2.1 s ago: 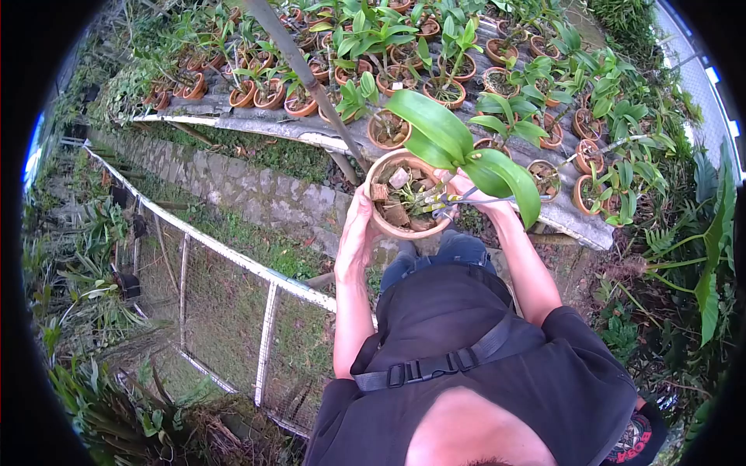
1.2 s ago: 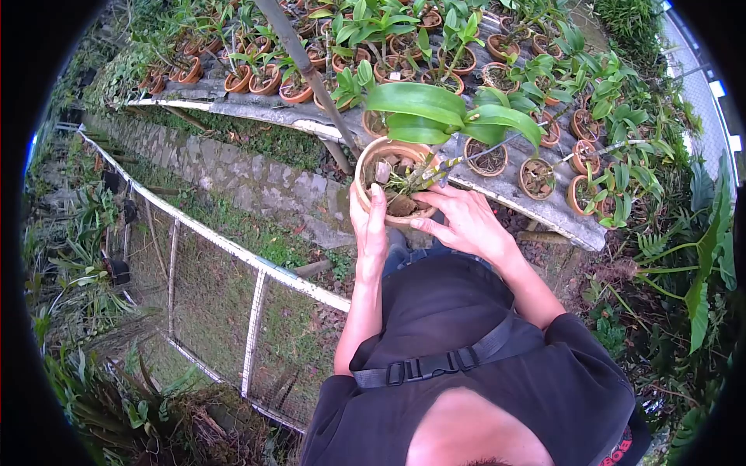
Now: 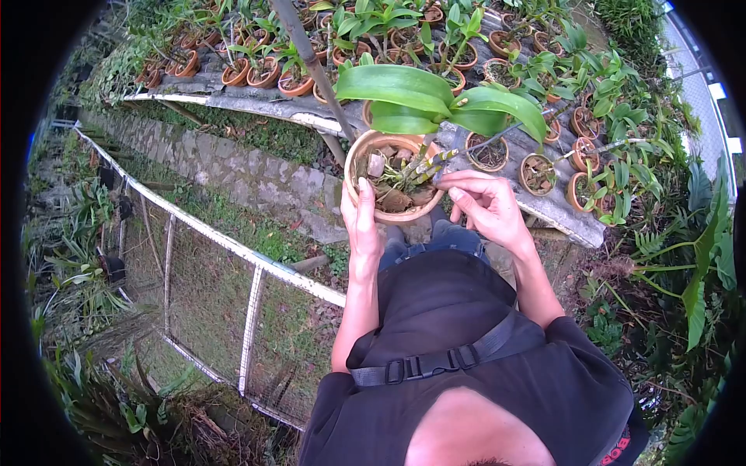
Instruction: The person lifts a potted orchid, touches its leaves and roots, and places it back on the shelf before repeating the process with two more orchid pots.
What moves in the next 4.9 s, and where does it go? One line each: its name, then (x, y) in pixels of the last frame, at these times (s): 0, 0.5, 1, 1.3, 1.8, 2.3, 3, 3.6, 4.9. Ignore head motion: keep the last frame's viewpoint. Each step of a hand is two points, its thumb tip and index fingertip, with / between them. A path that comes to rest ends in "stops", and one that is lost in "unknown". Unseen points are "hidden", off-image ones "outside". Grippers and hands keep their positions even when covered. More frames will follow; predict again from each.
terracotta orchid pot with long leaves and blue tie: (394, 175) (392, 172) (392, 172) (392, 170) (394, 169) (392, 173) (377, 171) (378, 173) (378, 189)
left hand: (362, 181)/(365, 164) (364, 177)/(365, 161) (362, 175)/(365, 161) (360, 174)/(364, 161) (369, 176)/(364, 160) (363, 177)/(364, 164) (333, 180)/(343, 162) (343, 200)/(344, 183) (340, 177)/(355, 159)
right hand: (452, 193)/(442, 187) (419, 218)/(420, 190) (421, 202)/(421, 194) (446, 183)/(427, 191) (412, 214)/(417, 189) (438, 188)/(420, 193) (441, 212)/(440, 203) (453, 191)/(450, 193) (420, 232)/(414, 206)

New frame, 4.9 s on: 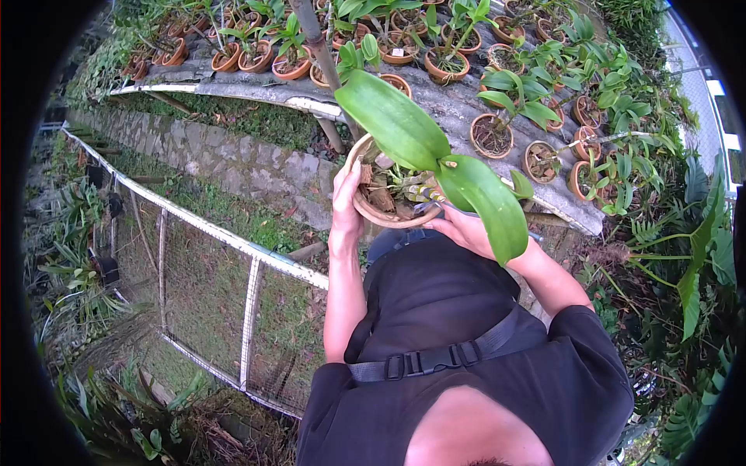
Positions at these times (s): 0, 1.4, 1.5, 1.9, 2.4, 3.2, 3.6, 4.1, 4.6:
terracotta orchid pot with long leaves and blue tie: (397, 181) (398, 172) (407, 167) (438, 136) (443, 114) (436, 112) stops
terracotta orchid pot with oval leaves and brick chips: (389, 92) (389, 92) (389, 92) (389, 92) (389, 92) (385, 100) (389, 95) (399, 60) (423, 61)
left hand: (355, 167)/(369, 147) (351, 174)/(365, 162) (367, 166)/(378, 156) (417, 127)/(416, 126) (382, 109)/(383, 124) (384, 114)/(381, 113) (385, 112)/(381, 109) (388, 77)/(385, 73) (394, 76)/(393, 72)
right hand: (443, 227)/(437, 199) (459, 188)/(457, 185) (460, 165)/(455, 159) (457, 135)/(448, 134) (459, 126)/(456, 126) (450, 125)/(449, 125) (451, 126)/(450, 124) (458, 129)/(465, 127) (476, 60)/(475, 53)

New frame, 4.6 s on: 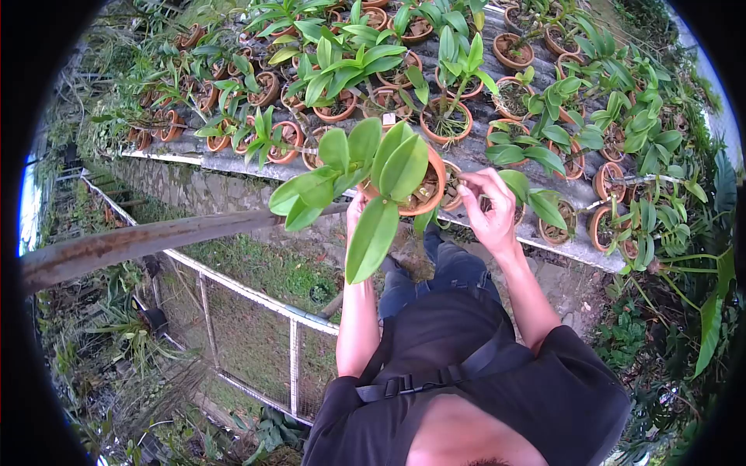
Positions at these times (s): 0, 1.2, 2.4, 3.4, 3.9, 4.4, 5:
terracotta orchid pot with oval leaves and brick chips: (406, 177) (410, 224) (398, 219) (397, 226) (395, 226) (391, 223) (398, 236)
left hand: (378, 198)/(377, 188) (389, 235)/(384, 218) (370, 235)/(368, 221) (377, 238)/(374, 220) (376, 242)/(370, 223) (365, 238)/(361, 222) (376, 245)/(370, 221)
right hand: (461, 192)/(461, 180) (427, 219)/(420, 196) (434, 241)/(432, 228) (418, 235)/(405, 188) (418, 223)/(412, 207) (432, 243)/(430, 231) (425, 233)/(417, 218)

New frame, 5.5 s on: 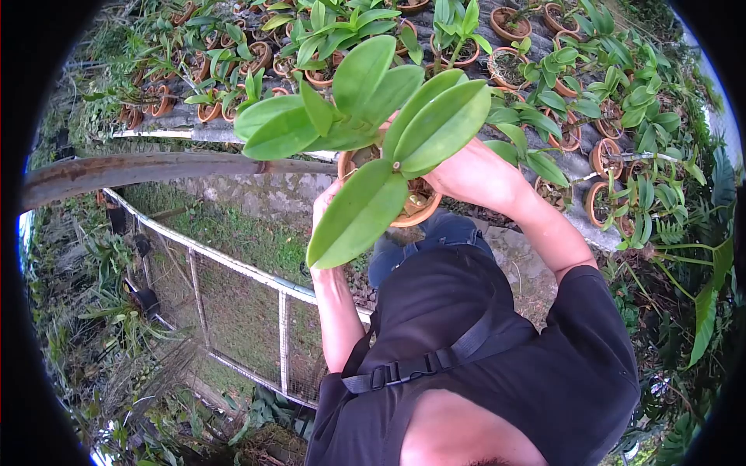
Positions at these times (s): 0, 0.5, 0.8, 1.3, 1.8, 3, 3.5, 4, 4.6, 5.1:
terracotta orchid pot with oval leaves and brick chips: (389, 178) (389, 186) (390, 188) (397, 190) (400, 187) (395, 181) (384, 162) (365, 126) (380, 125) (374, 130)
left hand: (360, 190)/(358, 178) (359, 201)/(357, 177) (357, 198)/(360, 181) (354, 205)/(347, 191) (358, 202)/(351, 188) (364, 202)/(363, 180) (358, 187)/(364, 177) (356, 153)/(360, 146) (379, 146)/(376, 139) (376, 149)/(370, 142)
right hand: (413, 161)/(400, 144) (406, 171)/(376, 133) (402, 177)/(381, 144) (422, 176)/(420, 168) (427, 176)/(427, 167) (421, 183)/(402, 153) (408, 157)/(416, 151) (424, 187)/(434, 189) (443, 171)/(446, 172) (445, 152)/(448, 151)

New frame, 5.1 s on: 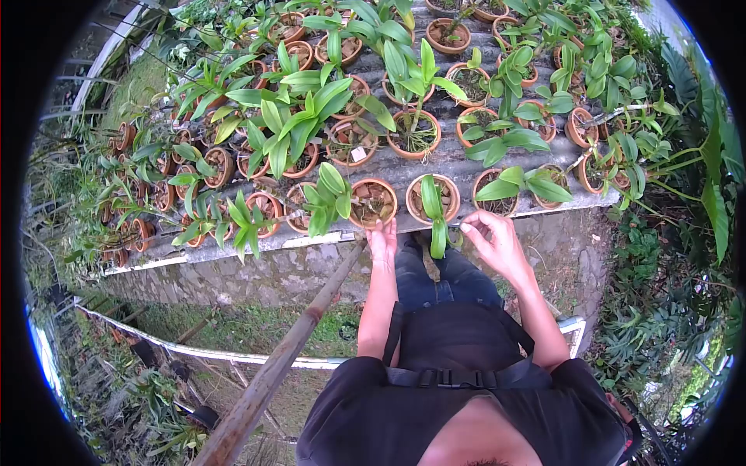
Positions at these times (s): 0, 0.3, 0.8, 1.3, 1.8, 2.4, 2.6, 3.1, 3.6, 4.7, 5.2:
terracotta orchid pot with tall thick canes: (409, 86) (409, 86) (409, 86) (409, 86) (409, 86) (407, 77) (408, 69) (416, 40) (433, 15) (475, 90) (505, 140)
right hand: (467, 228)/(467, 224) (456, 176)/(455, 174) (443, 115)/(439, 118) (430, 92)/(429, 92) (415, 83)/(414, 85) (421, 79)/(422, 82) (427, 75)/(428, 78) (439, 52)/(437, 56) (457, 30)/(452, 35) (518, 116)/(506, 116) (545, 172)/(531, 168)

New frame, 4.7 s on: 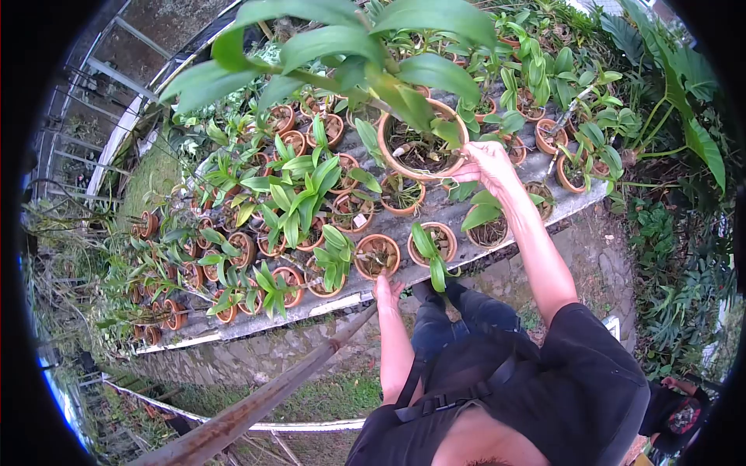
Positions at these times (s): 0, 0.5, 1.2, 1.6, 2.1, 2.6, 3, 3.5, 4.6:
terracotta orchid pot with tall thick canes: (423, 139) (451, 168) (492, 265) (497, 272) (512, 268) (511, 272) stops
left hand: (383, 268)/(386, 275) (389, 264)/(385, 267) (460, 290)/(458, 268) (475, 290)/(467, 274) (489, 280)/(478, 267) (492, 288)/(477, 272) (489, 289)/(481, 271) (493, 291)/(477, 272) (483, 291)/(478, 274)
right hand: (462, 147)/(454, 151) (494, 182)/(483, 184) (546, 260)/(540, 244) (555, 269)/(547, 260) (548, 263)/(545, 256) (577, 249)/(574, 241) (576, 251)/(571, 244) (569, 256)/(567, 251) (603, 268)/(596, 262)

